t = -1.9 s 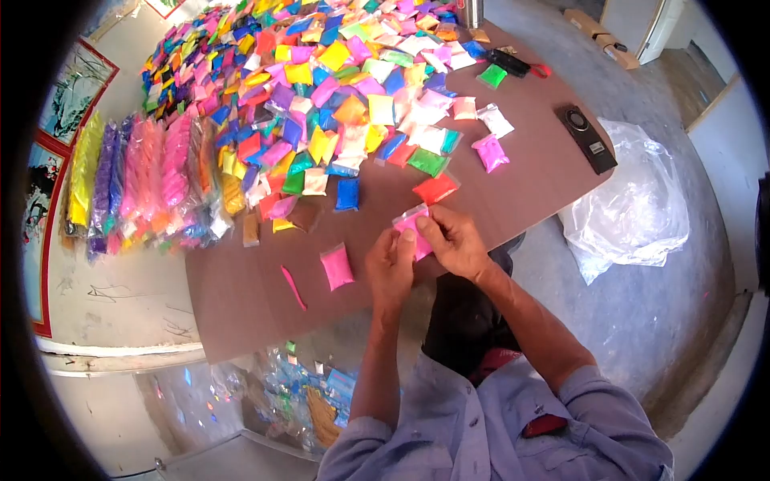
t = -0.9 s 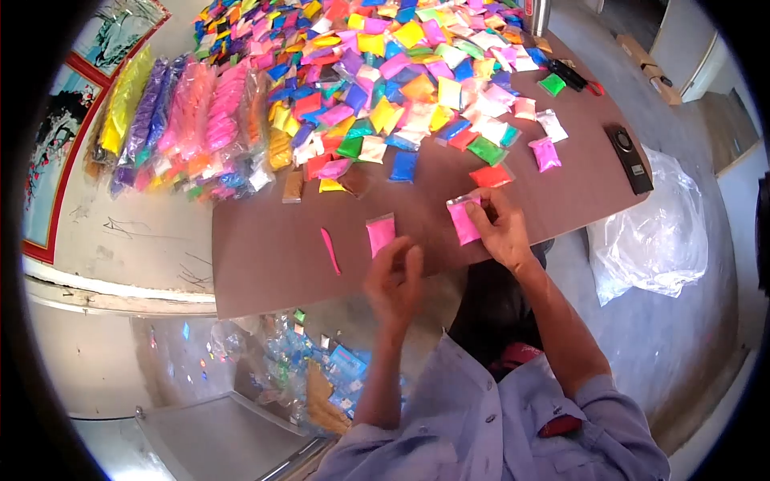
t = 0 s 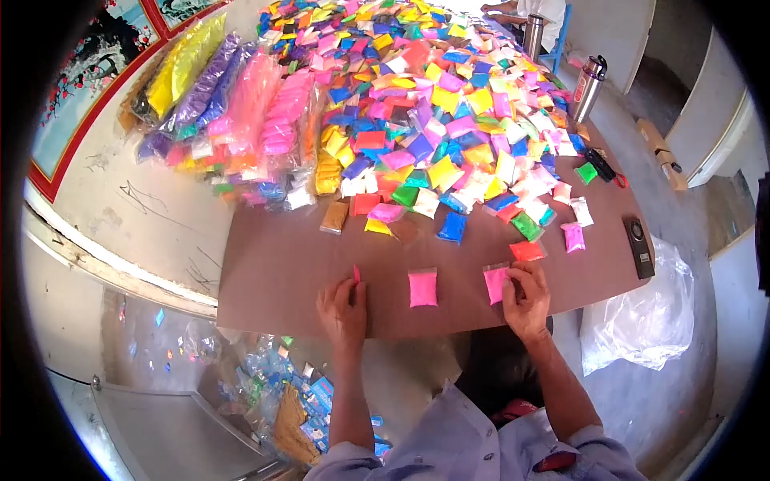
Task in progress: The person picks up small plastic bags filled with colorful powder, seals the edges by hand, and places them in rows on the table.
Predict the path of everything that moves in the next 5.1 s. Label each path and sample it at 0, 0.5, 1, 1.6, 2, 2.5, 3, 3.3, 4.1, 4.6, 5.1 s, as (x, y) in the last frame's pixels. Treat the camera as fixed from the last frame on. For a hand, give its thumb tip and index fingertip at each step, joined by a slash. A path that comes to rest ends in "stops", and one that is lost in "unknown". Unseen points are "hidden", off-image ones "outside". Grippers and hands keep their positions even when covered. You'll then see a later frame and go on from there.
pink powder bag: (496, 284) (500, 284) (508, 286) (510, 285) (511, 290) (511, 292) (511, 294) (508, 294) (502, 291) (497, 293) (495, 294)
pink plastic sculpting knife: (357, 283) (357, 287) (356, 283) (490, 270) (491, 268) (494, 273) (492, 295) (495, 300) (487, 302) (469, 296) (492, 312)
left hand: (362, 288)/(354, 283) (349, 298)/(342, 300) (351, 297)/(342, 296) (484, 275)/(485, 269) (485, 275)/(484, 272) (489, 283)/(488, 280) (488, 305)/(486, 303) (492, 312)/(490, 308) (484, 313)/(482, 308) (464, 313)/(466, 307) (487, 322)/(487, 317)
right hand: (510, 283)/(511, 273) (501, 300)/(504, 282) (511, 303)/(517, 289) (513, 302)/(517, 293) (514, 301)/(517, 295) (509, 303)/(516, 287) (518, 302)/(521, 289) (517, 300)/(521, 289) (513, 298)/(518, 291) (512, 298)/(510, 286) (511, 297)/(509, 285)

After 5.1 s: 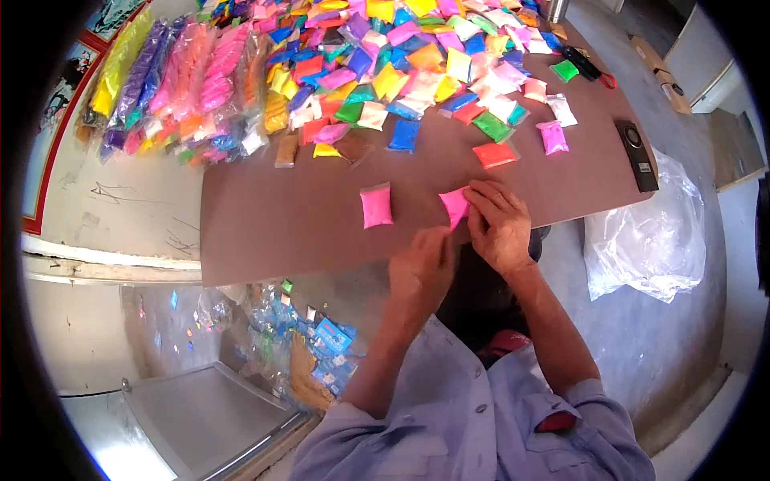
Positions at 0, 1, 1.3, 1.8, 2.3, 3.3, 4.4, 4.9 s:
pink powder bag: (456, 204) (457, 207) (444, 206) (420, 201) (415, 194) (404, 197) (412, 196) (412, 196)
pink plastic sculpting knife: (452, 226) (326, 216) (303, 207) stops
magenta powder bag: (552, 137) (552, 137) (552, 137) (552, 137) (552, 137) (552, 137) (558, 136) (525, 159)
left hand: (446, 239)/(445, 233) (324, 229)/(321, 224) (299, 217)/(296, 215) (297, 218)/(295, 215) (298, 218)/(295, 216) (302, 218)/(299, 218) stops
right hand: (476, 208)/(471, 193) (467, 221)/(472, 201) (463, 209)/(449, 197) (422, 220)/(415, 197) (407, 217)/(409, 192) (394, 221)/(390, 204) (565, 143)/(569, 136) (536, 168)/(532, 161)

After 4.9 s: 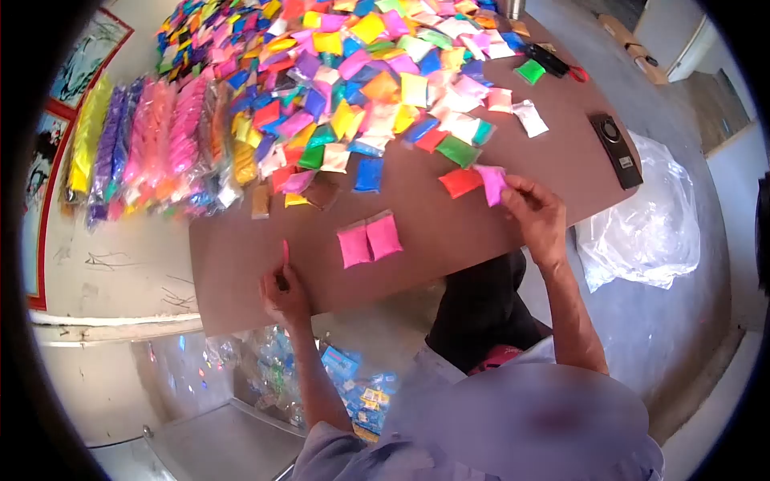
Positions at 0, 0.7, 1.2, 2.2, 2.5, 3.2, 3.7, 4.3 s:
magenta powder bag: (492, 184) (481, 117) (512, 109) stops
green powder bag: (457, 150) (499, 97) (533, 102) stops
magenta powder bag: hidden (398, 63) (398, 63) (398, 63) (398, 63) (414, 76) (465, 183) (487, 224)
left hand: (284, 267)/(281, 268) (284, 269)/(280, 268) (283, 269)/(281, 267) (284, 271)/(281, 268) (285, 268)/(282, 267) (283, 269)/(280, 267) (274, 279)/(270, 273) (467, 213)/(483, 218)
right hand: (504, 193)/(500, 184) (484, 127)/(485, 106) (421, 154)/(411, 137) (417, 113)/(416, 88) (444, 91)/(441, 70) (428, 87)/(433, 74) (471, 192)/(466, 181) (501, 228)/(490, 216)

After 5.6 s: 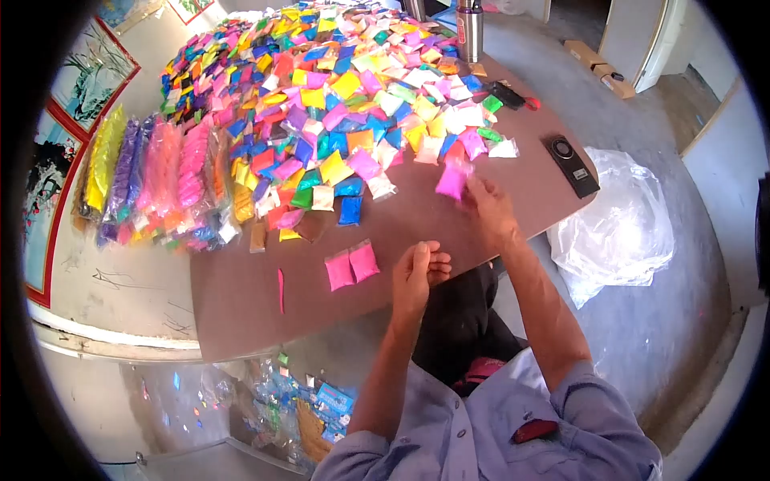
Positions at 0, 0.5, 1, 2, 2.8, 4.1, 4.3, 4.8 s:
magenta powder bag: (452, 180) (452, 164) stops
pink powder bag: hidden hidden hidden (358, 168) (452, 265) (440, 321) (441, 326) (435, 317)
left hand: (420, 243)/(436, 245) (438, 246)/(441, 243) (349, 151)/(340, 143) (343, 166)/(359, 174) (451, 281)/(447, 272) (430, 307)/(428, 308) (432, 310)/(430, 311) (438, 313)/(435, 314)
right hand: (470, 178)/(464, 179) (471, 214)/(469, 204) (472, 211)/(470, 206) (474, 214)/(472, 209) (455, 274)/(449, 270) (442, 300)/(437, 304) (441, 303)/(436, 307) (442, 298)/(435, 311)

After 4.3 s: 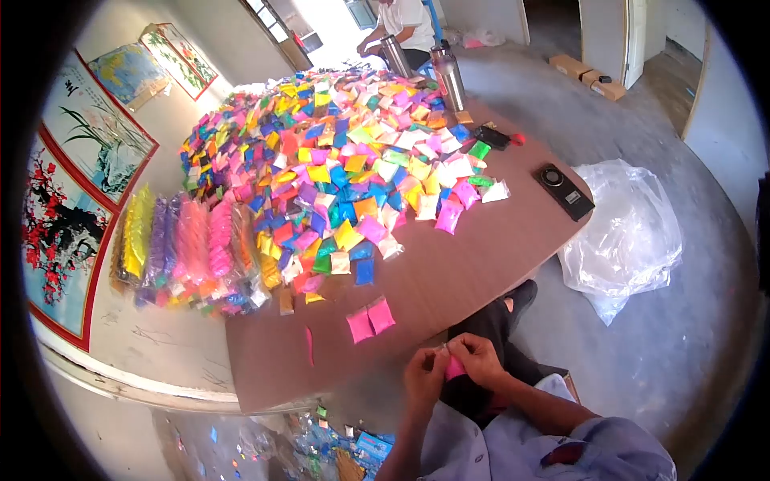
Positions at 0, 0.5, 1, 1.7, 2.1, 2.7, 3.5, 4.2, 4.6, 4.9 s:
pink powder bag: (454, 364) (447, 357) (449, 353) (448, 358) (448, 367) (450, 371) (446, 351) (442, 275) (440, 279) (437, 285)
left hand: (443, 351)/(443, 352) (449, 353)/(448, 355) (452, 353)/(455, 357) (446, 355)/(450, 361) (440, 356)/(444, 363) (438, 357)/(438, 359) (445, 349)/(447, 351) (445, 277)/(445, 282) (442, 280)/(441, 288) (437, 279)/(441, 282)
right hand: (451, 344)/(448, 348) (452, 339)/(447, 352) (458, 335)/(451, 349) (456, 342)/(451, 354) (448, 352)/(446, 357) (448, 354)/(448, 358) (451, 336)/(448, 344) (449, 260)/(450, 266) (445, 264)/(446, 270) (441, 268)/(443, 272)

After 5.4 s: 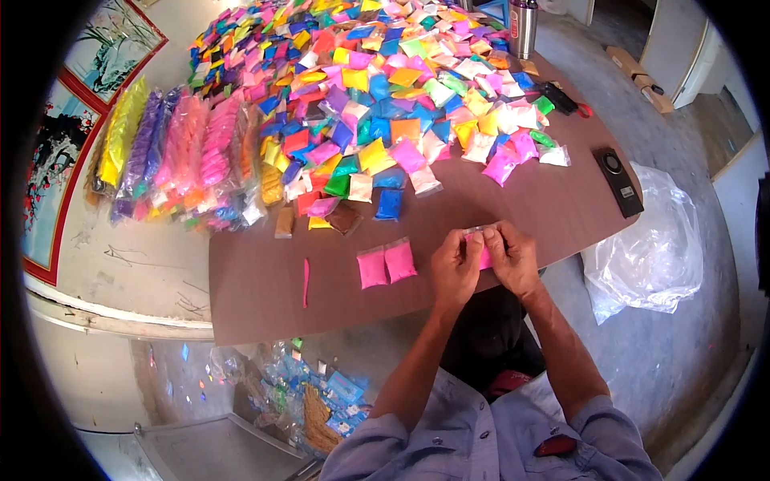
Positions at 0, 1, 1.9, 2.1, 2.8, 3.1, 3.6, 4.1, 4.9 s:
pink powder bag: (481, 247) (489, 231) (489, 229) (485, 240) (485, 246) (485, 247) (489, 251) (486, 238) (494, 227)
left hand: (477, 234)/(478, 238) (489, 236)/(487, 239) (488, 240)/(484, 251) (481, 233)/(481, 239) (483, 239)/(482, 246) (481, 235)/(483, 240) (482, 238)/(485, 238) (485, 235)/(485, 234) (492, 240)/(488, 246)
right hand: (489, 231)/(489, 234) (498, 223)/(495, 228) (498, 222)/(495, 225) (492, 230)/(491, 233) (493, 234)/(490, 234) (491, 233)/(489, 233) (497, 231)/(494, 231) (493, 226)/(492, 230) (505, 219)/(500, 224)

